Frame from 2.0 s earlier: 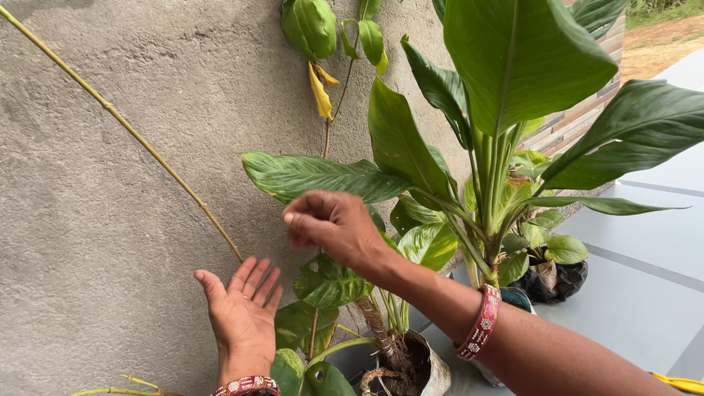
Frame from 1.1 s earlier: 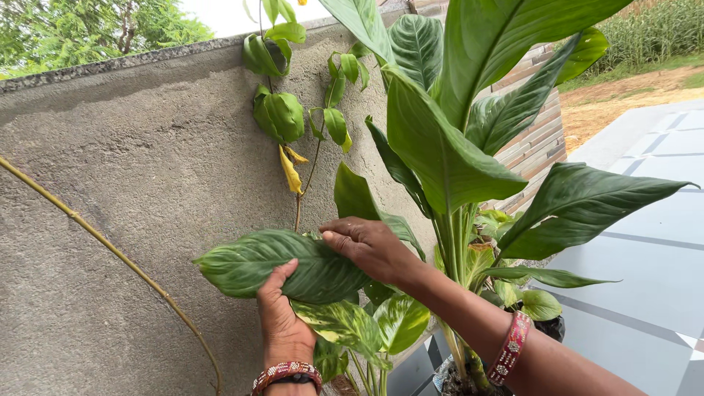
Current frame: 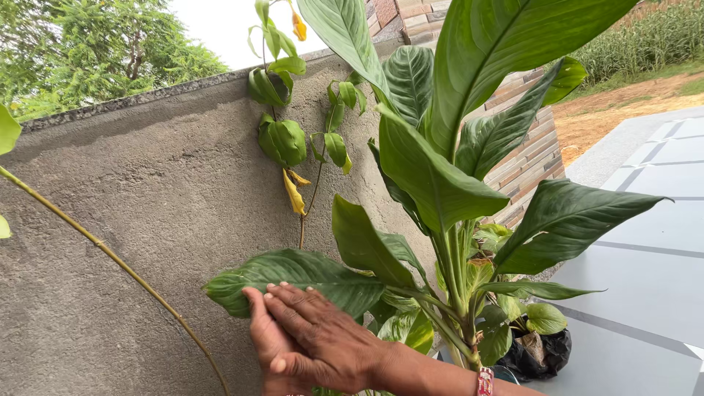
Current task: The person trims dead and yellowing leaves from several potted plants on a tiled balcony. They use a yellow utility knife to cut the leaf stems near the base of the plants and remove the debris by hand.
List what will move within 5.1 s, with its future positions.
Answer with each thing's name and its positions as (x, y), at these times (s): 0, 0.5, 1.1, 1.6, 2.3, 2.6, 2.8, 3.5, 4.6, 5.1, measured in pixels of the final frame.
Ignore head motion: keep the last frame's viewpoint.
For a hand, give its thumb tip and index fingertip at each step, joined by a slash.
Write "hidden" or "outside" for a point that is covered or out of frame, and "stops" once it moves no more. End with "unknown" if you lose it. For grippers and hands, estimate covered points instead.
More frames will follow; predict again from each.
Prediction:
wilted yellow leaves: (294, 194) (294, 194) (294, 194) (294, 194) (294, 194) (284, 199) (291, 198) (294, 202) (276, 172) (366, 248)
left hand: (237, 286)/(284, 269) (229, 284)/(265, 260) (205, 179)/(233, 164) (192, 207)/(232, 194) (267, 205)/(272, 197) (273, 209)/(277, 200) (279, 222)/(284, 210) (289, 219)/(297, 210) (251, 177)/(251, 171) (335, 252)/(340, 249)
right hand: (283, 355)/(280, 289) (284, 310)/(282, 262) (259, 209)/(271, 191) (278, 237)/(287, 207) (293, 206)/(299, 182) (304, 205)/(297, 191) (312, 199)/(308, 191) (302, 218)/(307, 211) (253, 172)/(257, 170) (343, 243)/(342, 238)

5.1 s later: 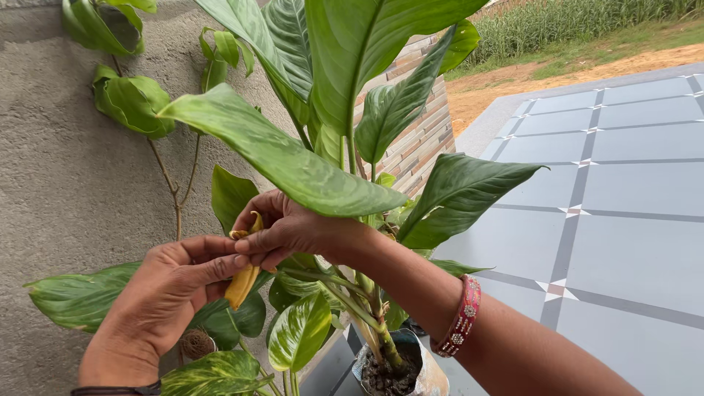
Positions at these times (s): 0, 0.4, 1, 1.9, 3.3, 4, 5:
wilted yellow leaves: (244, 273) (422, 334) (485, 341) hidden hidden hidden hidden
left hand: (234, 255)/(241, 250) (356, 314)/(359, 307) (395, 318)/(383, 309) (291, 252)/(298, 236) (410, 177)/(288, 139) (226, 137)/(245, 127) (187, 105)/(246, 99)
right hand: (240, 244)/(240, 237) (355, 293)/(353, 291) (419, 312)/(399, 304) (300, 288)/(300, 285) (294, 277)/(290, 249) (326, 178)/(320, 165) (240, 141)/(211, 94)

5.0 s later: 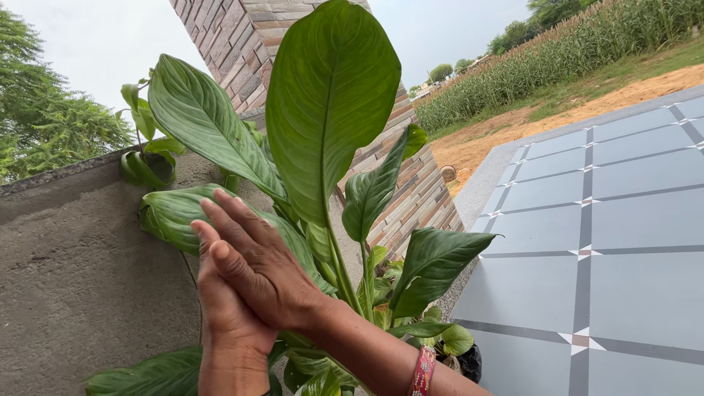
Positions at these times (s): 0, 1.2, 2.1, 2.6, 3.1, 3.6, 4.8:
left hand: (194, 230)/(238, 212) (171, 209)/(204, 186) (197, 219)/(222, 191) (123, 232)/(206, 184) (149, 262)/(125, 186) (350, 192)/(361, 149) (365, 245)/(355, 244)
right hand: (226, 257)/(211, 217) (244, 253)/(257, 221) (292, 190)/(249, 183) (270, 191)/(226, 145) (279, 147)/(236, 126) (388, 137)/(354, 160) (369, 241)/(360, 245)

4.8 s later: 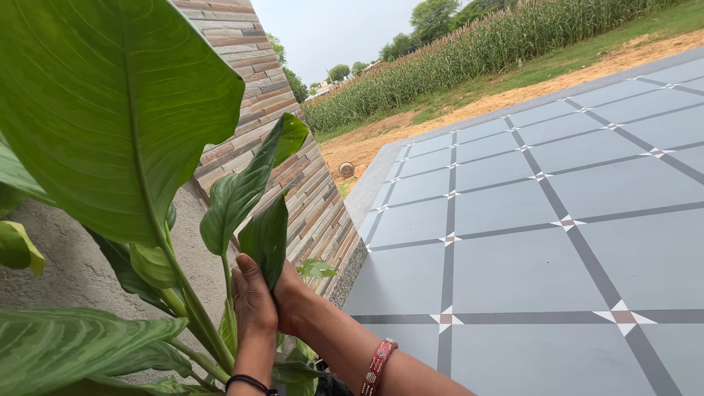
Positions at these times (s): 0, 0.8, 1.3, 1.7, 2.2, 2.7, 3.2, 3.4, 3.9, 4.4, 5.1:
left hand: (240, 255)/(237, 255) (231, 204)/(242, 201) (163, 227)/(202, 217) (168, 215)/(201, 204) (152, 223)/(179, 201) (173, 216)/(229, 198) (201, 221)/(234, 220) (160, 229)/(202, 221) (216, 259)/(261, 238) (216, 258)/(244, 246) (178, 219)/(207, 218)
right hand: (247, 248)/(240, 255) (261, 159)/(220, 162) (287, 199)/(251, 222) (270, 184)/(226, 209) (256, 205)/(260, 213) (234, 225)/(255, 205) (229, 234)/(265, 195) (241, 271)/(267, 227) (256, 245)/(262, 238) (234, 258)/(237, 244) (200, 206)/(217, 190)

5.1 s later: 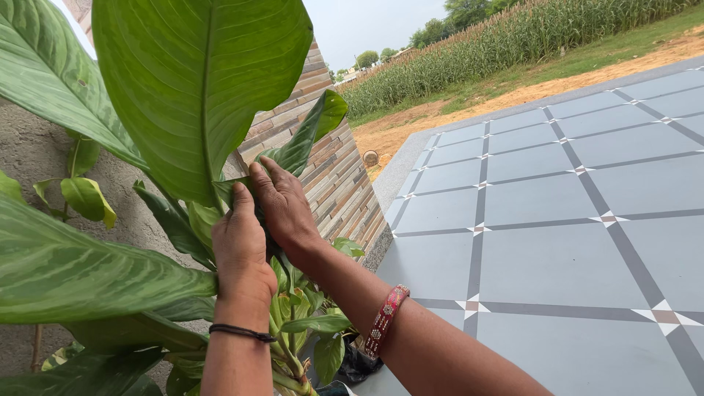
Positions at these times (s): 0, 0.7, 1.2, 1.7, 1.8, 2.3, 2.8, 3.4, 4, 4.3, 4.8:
left hand: (236, 181)/(257, 184) (201, 179)/(220, 180) (186, 179)/(214, 185) (235, 176)/(253, 175) (226, 166)/(243, 161) (27, 172)/(71, 172) outside outside/(41, 370) (236, 368)/(234, 353) (302, 381)/(293, 349) (332, 331)/(321, 300)
right hand: (256, 170)/(266, 159) (264, 170)/(245, 181) (268, 180)/(260, 188) (252, 159)/(246, 155) (239, 150)/(234, 146) (69, 180)/(67, 163) outside outside (261, 392)/(243, 375) (341, 385)/(330, 372) (337, 330)/(333, 294)

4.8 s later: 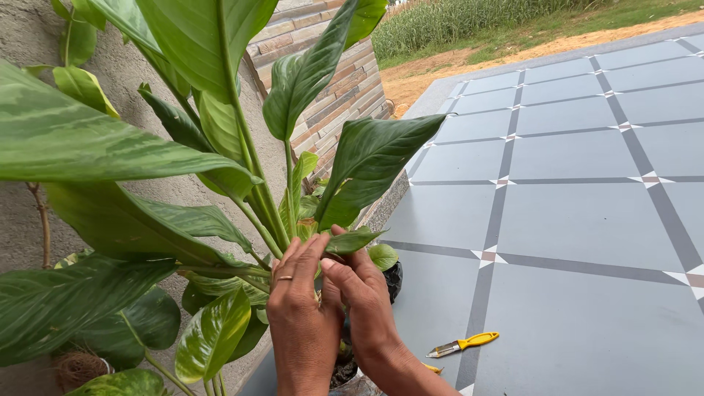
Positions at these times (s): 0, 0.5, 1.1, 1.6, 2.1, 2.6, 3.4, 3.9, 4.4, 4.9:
left hand: (329, 268)/(321, 236) (323, 265)/(286, 243) (301, 262)/(248, 253) (238, 272)/(261, 252) (209, 286)/(276, 254) (200, 294)/(268, 258) (194, 280)/(273, 254) (177, 273)/(267, 240) (162, 285)/(252, 257) (229, 309)/(246, 291)
right hand: (335, 266)/(334, 235) (330, 247)/(308, 242) (309, 235)/(273, 249) (290, 255)/(282, 235) (266, 307)/(272, 252) (265, 358)/(242, 293) (265, 322)/(271, 254) (260, 341)/(258, 259) (267, 348)/(241, 276) (331, 291)/(312, 304)

